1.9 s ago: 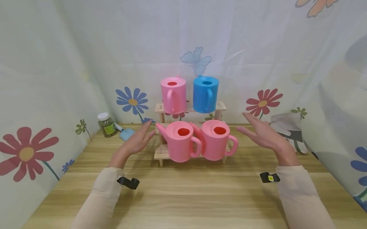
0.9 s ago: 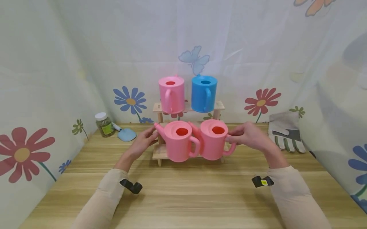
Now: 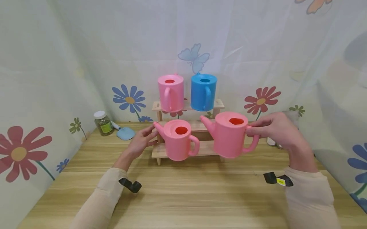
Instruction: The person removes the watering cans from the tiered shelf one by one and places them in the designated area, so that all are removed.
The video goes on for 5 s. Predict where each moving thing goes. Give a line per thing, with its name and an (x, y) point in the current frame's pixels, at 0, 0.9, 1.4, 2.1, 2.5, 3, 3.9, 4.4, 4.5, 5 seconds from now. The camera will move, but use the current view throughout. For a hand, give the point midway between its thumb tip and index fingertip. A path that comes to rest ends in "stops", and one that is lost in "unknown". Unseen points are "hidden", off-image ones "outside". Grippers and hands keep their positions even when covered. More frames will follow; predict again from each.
coral pink watering can: (231, 134) (247, 123) (239, 125) (231, 125) stops
right hand: (242, 129) (254, 120) (244, 120) (233, 121) (230, 121) (234, 118) (190, 133) (185, 137) (185, 137) (191, 133)

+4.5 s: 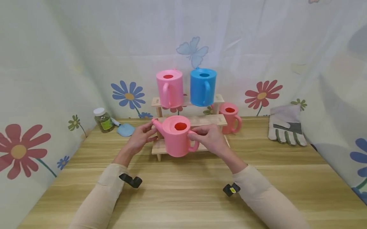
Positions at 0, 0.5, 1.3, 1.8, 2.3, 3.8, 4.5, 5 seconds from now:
coral pink watering can: (177, 136) (180, 134) (256, 115) (263, 114) (250, 121) (245, 121) stops
right hand: (184, 133) (190, 129) (273, 112) (269, 109) (254, 117) (255, 106) (228, 101) (204, 87)

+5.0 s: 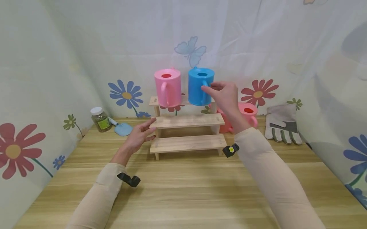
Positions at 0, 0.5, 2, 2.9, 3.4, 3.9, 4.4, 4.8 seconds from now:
blue watering can: (201, 87) (200, 86) (238, 103) (248, 137) (240, 136) (236, 135) stops
right hand: (202, 86) (201, 82) (247, 106) (256, 130) (247, 132) (243, 134) stops

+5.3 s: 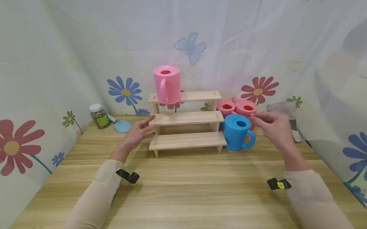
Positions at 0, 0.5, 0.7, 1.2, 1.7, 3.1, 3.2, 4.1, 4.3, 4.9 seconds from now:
light pink watering can: (167, 85) (167, 85) (167, 85) (167, 84) (167, 84) (170, 84) (169, 84) (244, 96) (262, 102) (278, 122)
right hand: (247, 116) (205, 104) (184, 97) (163, 89) (160, 88) (174, 80) (174, 81) (255, 97) (271, 105) (288, 125)

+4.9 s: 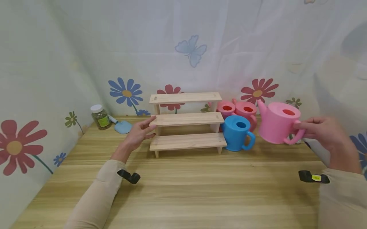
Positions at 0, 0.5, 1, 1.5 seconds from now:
light pink watering can: (278, 123) (270, 138) (264, 137) (262, 136)
right hand: (288, 127) (277, 139) (270, 139) (268, 139)

